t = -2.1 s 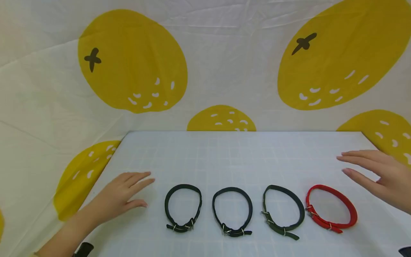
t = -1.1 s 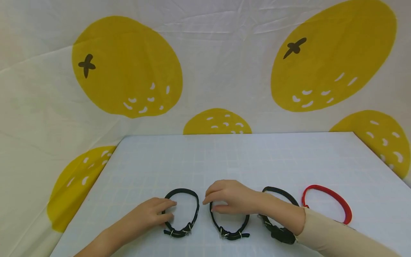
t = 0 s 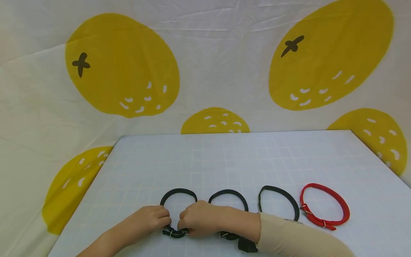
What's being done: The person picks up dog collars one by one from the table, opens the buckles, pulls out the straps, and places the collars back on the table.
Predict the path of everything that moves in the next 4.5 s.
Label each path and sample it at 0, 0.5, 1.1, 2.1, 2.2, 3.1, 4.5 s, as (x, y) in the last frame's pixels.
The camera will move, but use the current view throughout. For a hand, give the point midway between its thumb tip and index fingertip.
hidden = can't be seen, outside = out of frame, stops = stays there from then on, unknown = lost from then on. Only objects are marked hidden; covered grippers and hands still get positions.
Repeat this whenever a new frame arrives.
black dog collar: (179, 211) (181, 204) (194, 191) (204, 191) (205, 190) (206, 189) (214, 190)
left hand: (166, 227) (171, 217) (182, 202) (197, 192) (198, 192) (200, 192) (205, 192)
right hand: (184, 237) (189, 225) (199, 202) (211, 183) (211, 183) (214, 181) (228, 174)

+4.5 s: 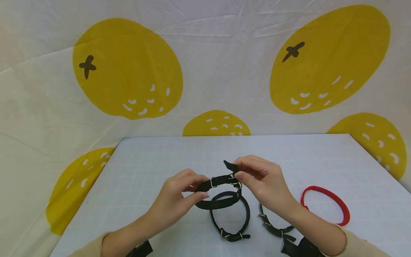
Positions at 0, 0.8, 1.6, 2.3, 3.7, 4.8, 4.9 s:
black dog collar: (218, 190) (220, 179) (220, 182) (222, 184) (222, 185) stops
left hand: (209, 191) (206, 179) (205, 177) (210, 182) stops
right hand: (232, 174) (235, 171) (239, 180) stops

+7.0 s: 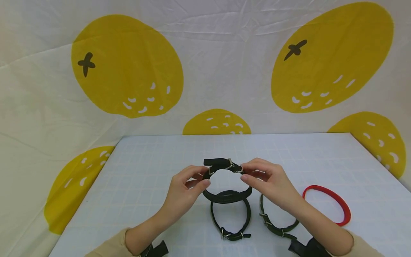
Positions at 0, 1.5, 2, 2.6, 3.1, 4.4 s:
black dog collar: (227, 183) (228, 185) (226, 181) (226, 178) (226, 171) (231, 144)
left hand: (209, 179) (207, 177) (200, 172) (198, 166) (182, 152) (170, 131)
right hand: (241, 175) (241, 175) (247, 175) (253, 168) (265, 152) (280, 128)

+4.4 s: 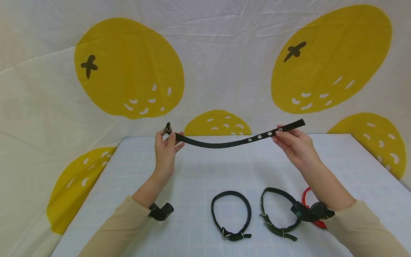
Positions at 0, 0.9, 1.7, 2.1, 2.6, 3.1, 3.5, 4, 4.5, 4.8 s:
left hand: (171, 131) (176, 130) (186, 132) (189, 135) (187, 140) (181, 140) (173, 141) (174, 144) (182, 156) (191, 169)
right hand: (280, 128) (278, 125) (272, 128) (269, 133) (271, 135) (278, 132) (290, 129) (297, 123) (287, 132) (273, 147)

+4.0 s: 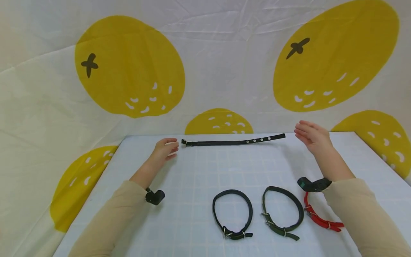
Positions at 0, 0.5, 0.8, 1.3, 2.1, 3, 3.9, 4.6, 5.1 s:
black dog collar: (232, 213) (232, 213) (232, 213) (232, 213) (232, 213) (232, 212) (232, 196) (236, 192) (238, 191)
left hand: (175, 142) (183, 155) (192, 168) (214, 201) (232, 234) (231, 238) (228, 208) (227, 191) (230, 186)
right hand: (299, 121) (290, 131) (275, 146) (251, 184) (241, 231) (240, 240) (238, 211) (239, 192) (238, 187)

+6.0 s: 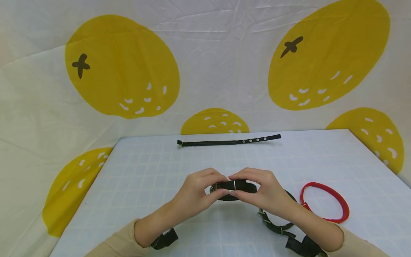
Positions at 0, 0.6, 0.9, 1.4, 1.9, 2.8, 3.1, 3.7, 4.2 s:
black dog collar: (233, 190) (237, 191) (237, 192) (237, 194) (236, 194) (233, 181) (234, 179) (231, 180) (230, 181)
left hand: (229, 191) (228, 190) (227, 188) (225, 184) (221, 179) (217, 182) (217, 182) (215, 178) (215, 176)
right hand: (230, 190) (234, 185) (236, 183) (236, 182) (237, 182) (247, 175) (248, 173) (245, 178) (242, 182)

